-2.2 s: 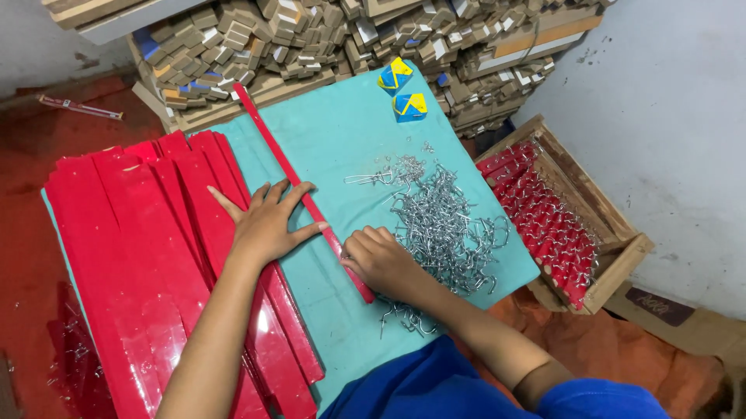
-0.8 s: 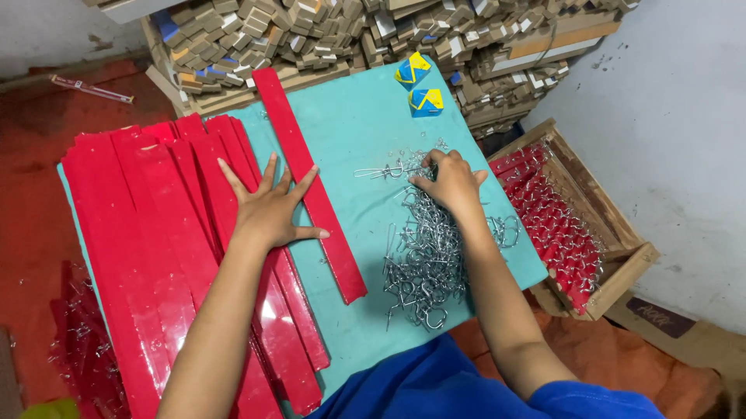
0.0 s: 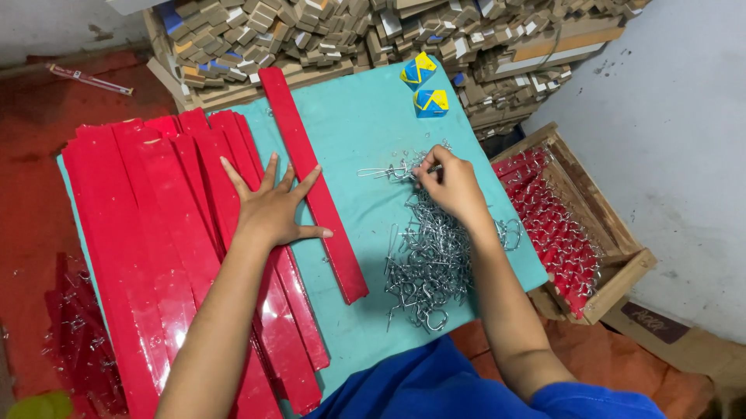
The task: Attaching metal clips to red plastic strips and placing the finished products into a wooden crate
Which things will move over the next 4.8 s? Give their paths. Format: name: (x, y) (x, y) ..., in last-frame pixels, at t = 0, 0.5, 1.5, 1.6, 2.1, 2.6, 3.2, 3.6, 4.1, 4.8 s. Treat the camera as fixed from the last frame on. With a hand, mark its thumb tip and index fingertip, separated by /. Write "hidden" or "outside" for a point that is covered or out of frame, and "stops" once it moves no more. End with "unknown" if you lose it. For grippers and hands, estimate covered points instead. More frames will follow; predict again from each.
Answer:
metal wire hook clip: (416, 171) (356, 229) (324, 181) (323, 180) (309, 178) hidden hidden hidden hidden (316, 175)
left hand: (330, 237)/(319, 168) (334, 245)/(317, 164) (332, 247)/(310, 160) (331, 248)/(309, 160) (333, 247)/(307, 171) (334, 247)/(305, 174) (334, 248)/(307, 176) (334, 247)/(307, 178) (335, 248)/(307, 177) (333, 250)/(308, 165)
right hand: (417, 174)/(423, 173) (357, 235)/(355, 223) (330, 180)/(330, 179) (328, 179)/(328, 179) (317, 175)/(318, 172) (318, 174)/(317, 171) (318, 179)/(315, 172) (318, 175)/(318, 177) (316, 170)/(316, 179) (397, 171)/(397, 164)

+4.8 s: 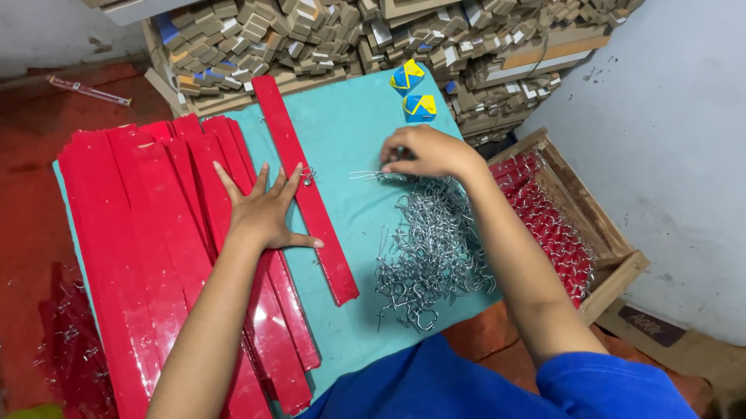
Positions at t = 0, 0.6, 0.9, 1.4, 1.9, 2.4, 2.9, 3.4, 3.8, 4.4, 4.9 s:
metal wire hook clip: (375, 176) (377, 176) (371, 186) (384, 169) (369, 185) (366, 184) (363, 186) (362, 186) (364, 187) (381, 180) (352, 223)
long metal wire clip: (366, 176) (366, 176) (354, 183) (354, 180) (349, 185) (346, 184) (345, 183) (342, 182) (340, 186) (341, 191) (341, 191)
right hand: (385, 171)/(386, 164) (391, 175)/(394, 173) (382, 187)/(386, 184) (398, 173)/(389, 157) (379, 191)/(374, 182) (376, 193)/(364, 176) (371, 202)/(369, 190) (373, 195)/(369, 182) (377, 191)/(367, 176) (384, 180)/(387, 177) (346, 215)/(346, 201)

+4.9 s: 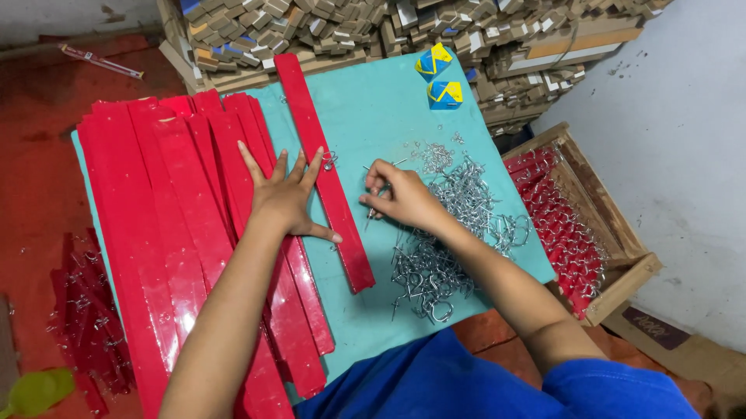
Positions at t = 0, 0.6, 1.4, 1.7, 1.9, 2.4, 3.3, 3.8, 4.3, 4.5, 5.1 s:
metal wire hook clip: (372, 211) (362, 210) (346, 216) stops
metal wire hook clip: hidden hidden hidden hidden hidden hidden (376, 192) (374, 259) (375, 264) (375, 265) hidden
right hand: (366, 202)/(367, 187) (360, 216)/(353, 207) (350, 219)/(350, 218) (347, 218)/(347, 215) (348, 220)/(349, 215) (350, 233)/(352, 203) (388, 202)/(391, 198) (379, 263)/(376, 262) (383, 266)/(379, 265) (383, 265)/(379, 266) (356, 270)/(357, 283)

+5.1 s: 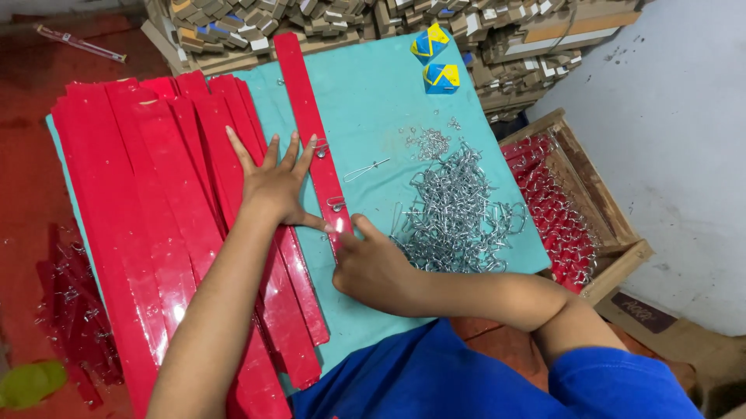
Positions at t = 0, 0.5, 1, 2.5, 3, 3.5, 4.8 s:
metal wire hook clip: hidden hidden hidden (376, 122) (326, 117) (314, 112) (312, 131)
left hand: (333, 236)/(314, 139) (332, 234)/(315, 138) (333, 233)/(315, 140) (333, 242)/(322, 168) (334, 240)/(317, 153) stops
right hand: (350, 259)/(352, 271) (350, 253)/(342, 265) (348, 257)/(347, 273) (359, 133)/(360, 115) (320, 129)/(321, 123) (314, 127)/(317, 119) (447, 191)/(452, 179)

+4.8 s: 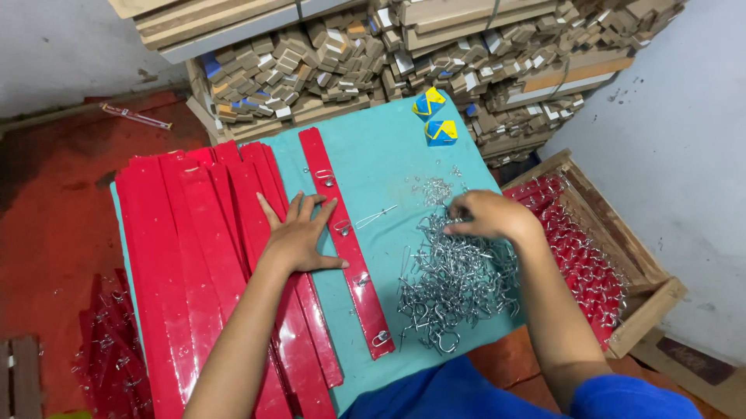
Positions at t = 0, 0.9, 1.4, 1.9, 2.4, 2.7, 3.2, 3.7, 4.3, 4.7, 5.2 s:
metal wire hook clip: hidden (428, 222) (421, 205) (324, 151) (298, 130) (288, 129) hidden hidden hidden (276, 119) (288, 121)
left hand: (344, 269)/(332, 202) (346, 275)/(346, 221) (346, 268)/(348, 223) (339, 250)/(330, 217) (338, 244)/(328, 201) stops
right hand: (450, 232)/(456, 221) (419, 228)/(429, 220) (428, 193)/(435, 200) (344, 163)/(336, 150) (328, 151)/(324, 148) (326, 149)/(321, 150) (320, 145)/(319, 150) (319, 145)/(319, 152) (307, 143)/(311, 149) (316, 157)/(312, 147) (319, 155)/(318, 149)

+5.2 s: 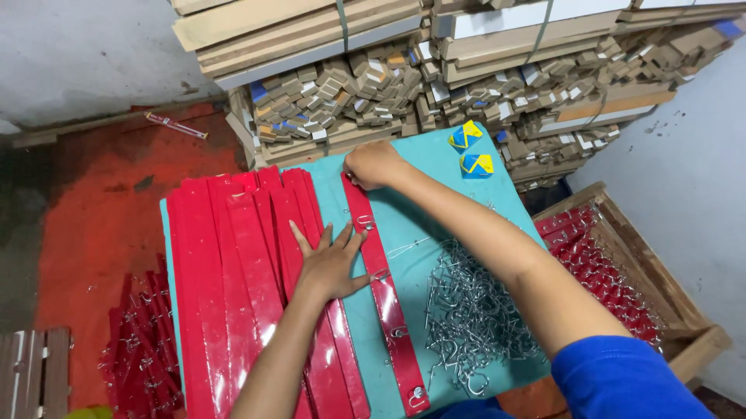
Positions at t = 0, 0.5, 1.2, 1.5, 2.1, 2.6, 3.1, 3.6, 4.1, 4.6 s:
red plastic strip: (380, 284) (380, 284) (381, 281) (384, 277) (378, 245) (377, 238) (383, 243) (459, 245) (662, 226) (645, 221)
metal wire hook clip: (352, 178) (342, 178) (365, 164) stops
left hand: (372, 278)/(365, 233) (371, 278)/(364, 234) (371, 269)/(365, 230) (365, 253)/(359, 213) (385, 266)/(354, 213) (373, 246)/(361, 213) (367, 241)/(361, 206) (401, 267)/(409, 229) (557, 323)/(556, 307) (616, 249)/(597, 249)
right hand: (354, 183)/(354, 176) (356, 182)/(358, 177) (344, 194)/(359, 180) (354, 192)/(360, 168) (363, 155)/(369, 125) (378, 162)/(373, 154) (380, 236)/(377, 224) (454, 226)/(453, 234) (661, 217)/(646, 218) (656, 216)/(645, 218)

